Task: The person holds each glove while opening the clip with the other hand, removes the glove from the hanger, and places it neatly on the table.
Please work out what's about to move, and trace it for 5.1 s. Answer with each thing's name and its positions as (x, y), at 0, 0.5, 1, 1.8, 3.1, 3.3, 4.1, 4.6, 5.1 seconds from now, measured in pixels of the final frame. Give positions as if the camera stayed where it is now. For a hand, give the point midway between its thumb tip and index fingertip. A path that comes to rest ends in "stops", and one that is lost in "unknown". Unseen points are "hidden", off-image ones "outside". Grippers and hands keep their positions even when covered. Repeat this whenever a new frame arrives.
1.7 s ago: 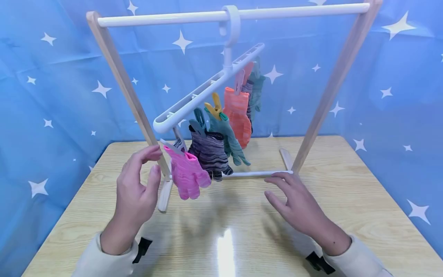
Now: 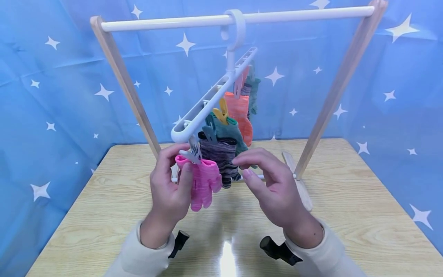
pink glove: (201, 181) (211, 183) (221, 183) (229, 189) (240, 201) (246, 203) stops
white plastic clip hanger: (221, 88) (224, 88) (228, 89) (230, 91) (235, 89) stops
gray clothes clip: (193, 152) (201, 155) (210, 157) (224, 161) (240, 165) (242, 166) (246, 168) stops
left hand: (194, 153) (201, 155) (212, 161) (224, 167) (240, 177) (243, 180) stops
right hand: (244, 167) (239, 161) (248, 158) (245, 159) (241, 160) (241, 161) (243, 163) stops

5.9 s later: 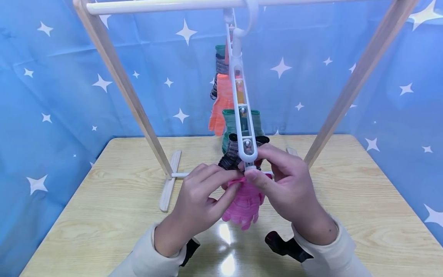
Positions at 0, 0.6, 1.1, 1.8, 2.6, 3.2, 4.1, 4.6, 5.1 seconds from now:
gray clothes clip: (250, 167) (250, 166) (249, 170) (251, 171) (253, 170) (254, 163) (259, 162) (259, 157) (227, 155)
right hand: (248, 165) (249, 164) (249, 163) (251, 161) (254, 160) (255, 155) (258, 155) stops

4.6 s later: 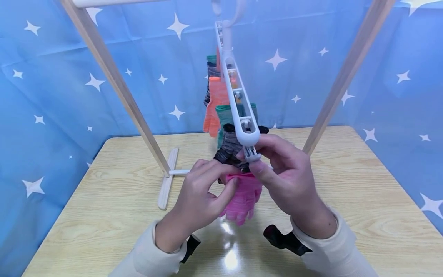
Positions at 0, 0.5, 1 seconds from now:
white plastic clip hanger: (232, 73) (225, 80) (225, 80)
gray clothes clip: (251, 153) (218, 151) (218, 151)
left hand: (244, 177) (241, 177) (235, 180)

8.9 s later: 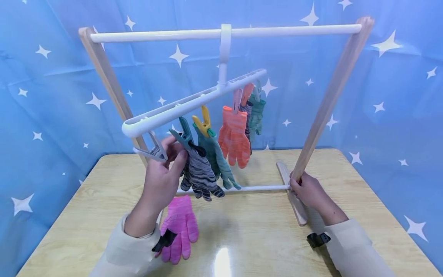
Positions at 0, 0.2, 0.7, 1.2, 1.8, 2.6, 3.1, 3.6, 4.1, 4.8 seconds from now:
black and gray striped glove: (200, 173) (201, 174) (204, 176) (207, 177) (208, 177) (210, 177) (211, 178) (213, 181) stops
teal clothes clip: (184, 135) (184, 135) (184, 135) (184, 135) (184, 135) (184, 135) (184, 135) (184, 135) (184, 135) (195, 138)
left hand: (190, 144) (190, 147) (191, 151) (194, 153) (193, 155) (196, 157) (198, 162) (201, 161) (202, 161) (204, 159)
right hand: (296, 178) (296, 178) (296, 178) (295, 178) (301, 171) (302, 173) (266, 168) (234, 154) (211, 143) (205, 144)

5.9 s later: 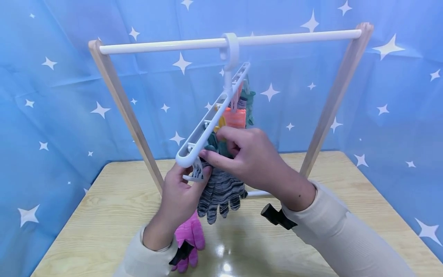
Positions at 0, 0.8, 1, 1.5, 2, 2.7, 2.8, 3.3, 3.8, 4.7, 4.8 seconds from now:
black and gray striped glove: (221, 191) (222, 190) (221, 191) (219, 191) (220, 190) (223, 199) (224, 201) (224, 202) (222, 204) stops
left hand: (213, 159) (215, 160) (214, 159) (216, 161) (216, 162) (222, 173) (223, 175) stops
right hand: (218, 154) (220, 153) (219, 154) (217, 148) (220, 147) (220, 150) (219, 149) (221, 145) (242, 143) (267, 175) (265, 177)

